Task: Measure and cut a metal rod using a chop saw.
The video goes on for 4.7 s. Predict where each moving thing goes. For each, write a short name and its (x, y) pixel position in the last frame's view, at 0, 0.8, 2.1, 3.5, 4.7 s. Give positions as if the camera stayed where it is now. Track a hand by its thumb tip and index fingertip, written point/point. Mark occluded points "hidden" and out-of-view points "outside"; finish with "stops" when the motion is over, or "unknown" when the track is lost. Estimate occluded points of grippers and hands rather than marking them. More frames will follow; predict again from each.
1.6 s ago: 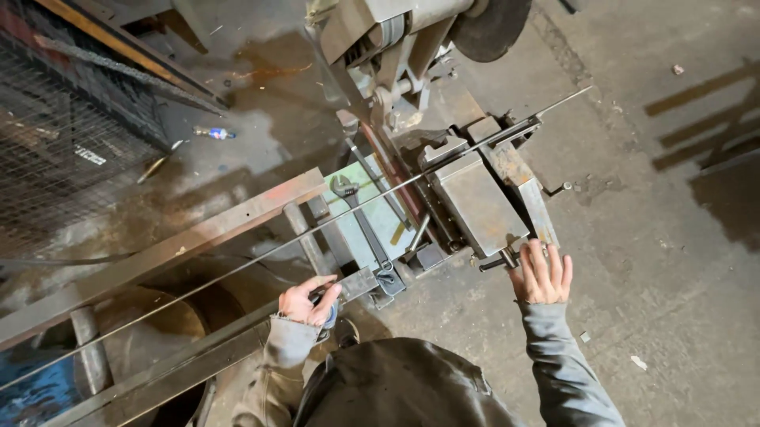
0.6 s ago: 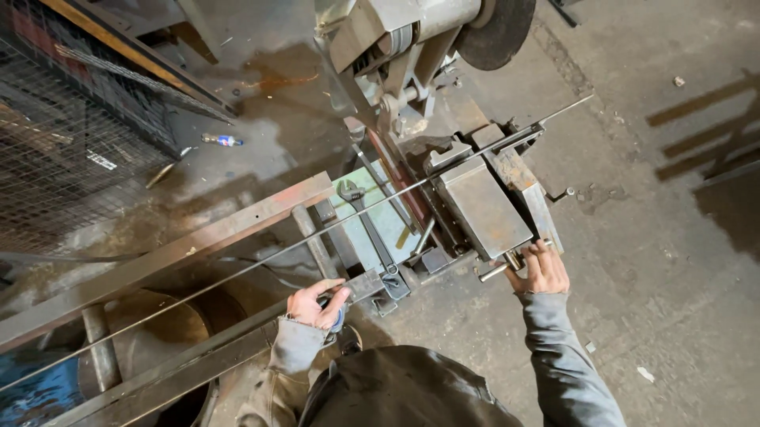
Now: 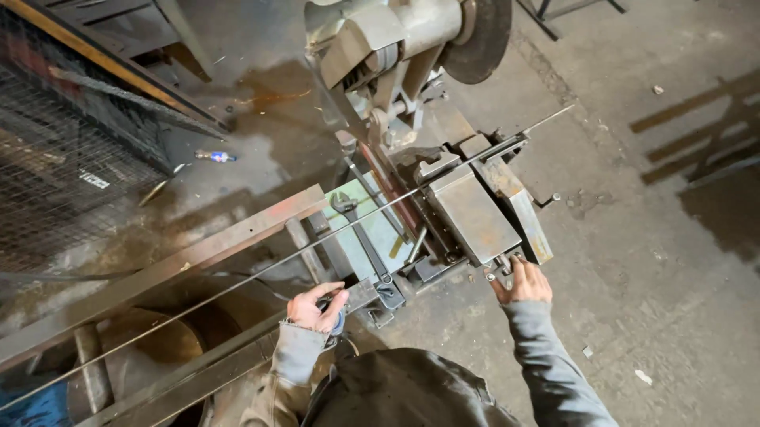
tape measure: (332, 314) (339, 305) (335, 313) (268, 271) (272, 273)
left hand: (346, 294)/(341, 284) (351, 292)/(347, 282) (348, 293)/(343, 284) (286, 277)/(283, 269) (287, 279)/(287, 277)
right hand: (508, 272)/(521, 257) (507, 258)/(495, 271) (484, 271)/(494, 259) (505, 266)/(501, 277) (499, 287)/(526, 261)

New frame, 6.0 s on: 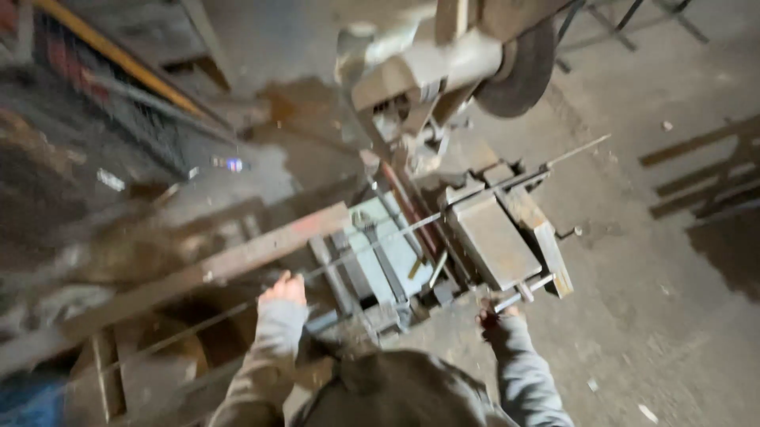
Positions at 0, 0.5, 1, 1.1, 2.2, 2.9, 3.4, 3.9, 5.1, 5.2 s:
steel vise T-handle: (524, 293) (523, 292) (525, 292) (524, 291) (522, 284) stops
left hand: (298, 293)/(299, 286) (299, 286)/(299, 285) (299, 285)/(299, 279) (299, 284)/(299, 281) (299, 279)/(298, 272) (295, 276)/(295, 271) (296, 283)/(296, 278) stops
right hand: (506, 295)/(504, 302) (523, 290)/(529, 288) (519, 299)/(540, 281) (520, 293)/(534, 287) (510, 275)/(520, 287) (512, 271)/(522, 274) (523, 270)/(505, 282) (538, 294)/(555, 276) (507, 281)/(528, 286) (516, 279)/(543, 275)

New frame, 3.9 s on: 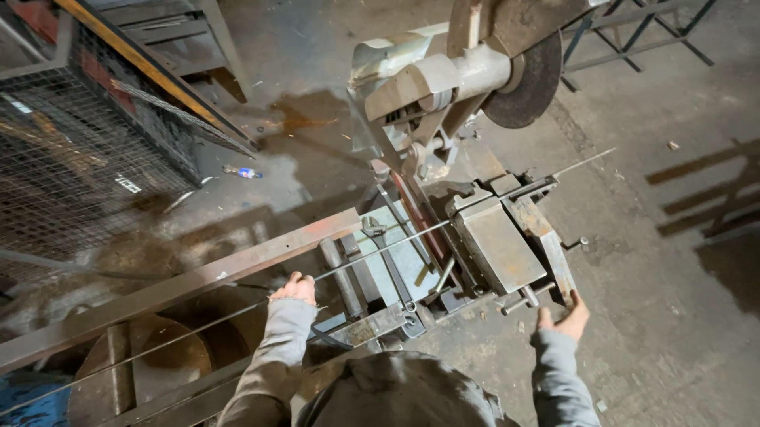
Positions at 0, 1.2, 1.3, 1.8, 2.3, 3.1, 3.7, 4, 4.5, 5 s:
tape measure: (292, 283) (292, 282) (293, 284) (293, 284) (276, 289) (553, 305) (575, 273) (663, 177) (643, 154) (633, 142)
steel vise T-handle: (530, 297) (530, 291) (529, 292) (526, 293) (526, 298) (429, 370) stops
chop saw head with blade and lever: (506, 62) (506, 62) (506, 62) (506, 62) (506, 62) (506, 62) (506, 62) (506, 62) (411, 57) (512, 80)
left hand: (308, 291)/(307, 285) (307, 289)/(308, 285) (309, 290)/(309, 286) (309, 295)/(307, 286) (305, 286)/(298, 281) (546, 302)/(544, 278) (552, 285)/(533, 282) (426, 297)/(413, 297) (236, 26)/(261, 44) (313, 152)/(354, 117)
right hand: (549, 308)/(566, 290) (517, 294)/(538, 300) (526, 292)/(553, 289) (518, 305)/(515, 299) (527, 311)/(535, 301) (546, 306)/(544, 284) (568, 284)/(569, 257) (623, 189)/(616, 176) unknown

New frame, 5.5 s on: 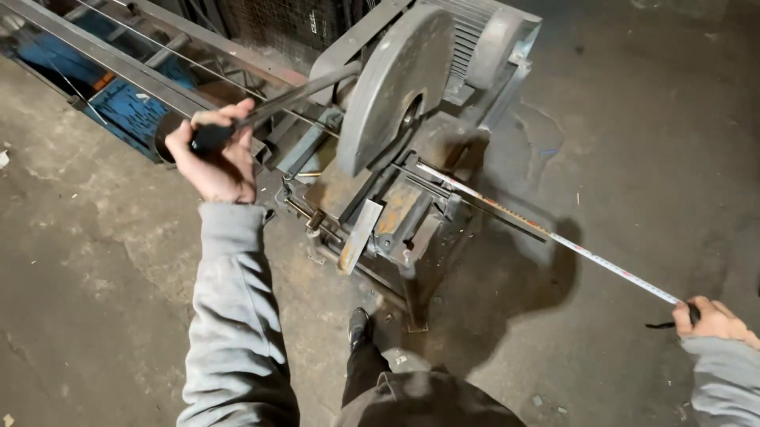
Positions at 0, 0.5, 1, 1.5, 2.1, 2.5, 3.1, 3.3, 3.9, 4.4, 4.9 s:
tape measure: (695, 313) (659, 298) (628, 286) (615, 279) (595, 274) (593, 271) (589, 265) (585, 264) (581, 259) (579, 258) (574, 253)
long thin metal rod: (321, 126) (321, 126) (321, 126) (321, 126) (321, 126) (434, 189) (468, 192) (472, 193) (481, 191) (485, 190) (478, 187)
chop saw head with blade and lever: (395, 93) (370, 122) (372, 124) (374, 132) (382, 109) stops
left hand: (176, 122)/(220, 123) (167, 187)/(198, 179) (170, 192)/(200, 178) (162, 209)/(203, 197) (382, 246)/(389, 236) (467, 215)/(468, 220) (491, 229)/(496, 227) (502, 229)/(505, 233) (505, 225)/(508, 229) (520, 233)/(523, 233) (495, 220)/(496, 220)
right hand: (678, 306)/(694, 310) (644, 291)/(657, 294) (617, 281)/(629, 278) (605, 274)/(616, 273) (586, 270)/(593, 267) (583, 268)/(591, 264) (578, 262)/(586, 261) (575, 258)/(584, 257) (571, 258)/(581, 255) (570, 256)/(580, 254) (566, 252)/(575, 252)

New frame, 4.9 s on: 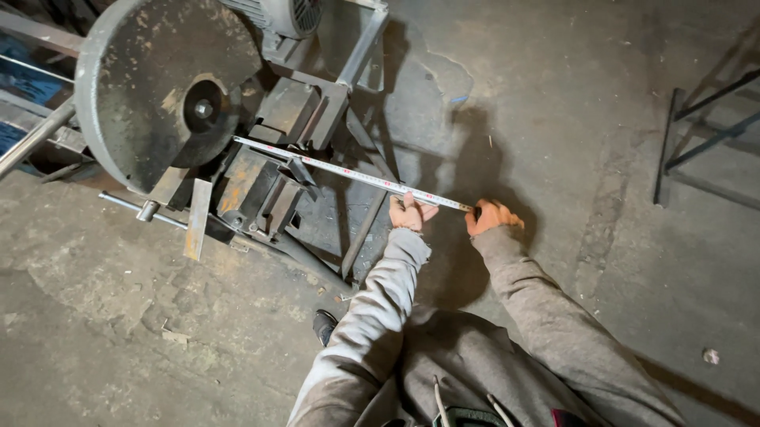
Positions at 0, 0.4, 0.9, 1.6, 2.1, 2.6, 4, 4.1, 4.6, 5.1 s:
tape measure: (479, 212) (477, 215) (476, 213) (485, 218) (484, 221) (481, 222) (477, 226) stops
left hand: (407, 191)/(410, 191) (420, 200)/(423, 201) (420, 197)/(422, 200) (429, 204)/(433, 202) (426, 205)/(428, 203) (420, 204)/(421, 206) (423, 209)/(420, 207) stops

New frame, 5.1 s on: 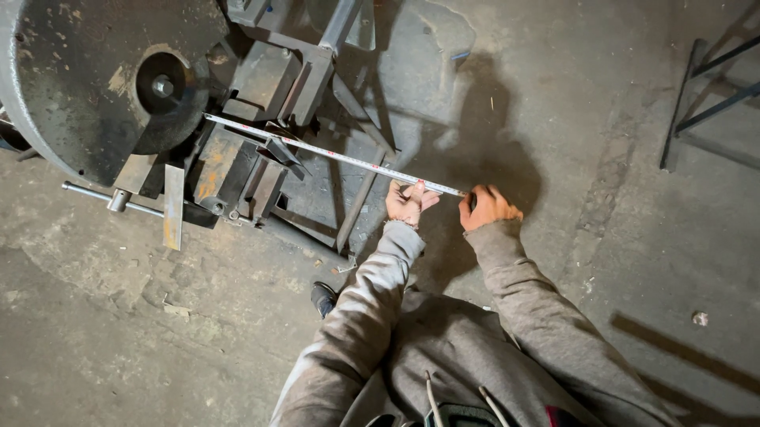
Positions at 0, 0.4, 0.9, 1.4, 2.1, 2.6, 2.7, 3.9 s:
tape measure: (474, 200) (474, 200) (476, 203) (475, 211) (485, 338) outside outside (8, 115)
long thin metal rod: (305, 146) (305, 147) (305, 146) (142, 110) stops
chop saw head with blade and lever: (116, 69) (116, 69) (116, 69) (116, 69) (116, 69) (116, 69) (116, 69) (148, 109)
left hand: (419, 182)/(413, 178) (419, 181)/(413, 179) (422, 183)/(416, 179) (408, 206)/(405, 204) (274, 285)/(277, 274) (158, 345)/(144, 270) (153, 328)/(149, 266) (199, 153)/(187, 127)
right hand: (467, 195)/(475, 195) (467, 195)/(475, 194) (469, 196)/(477, 195) (472, 202)/(482, 196) (504, 320)/(500, 298) (245, 329)/(246, 296) (202, 339)/(223, 279) (219, 295)/(223, 286)

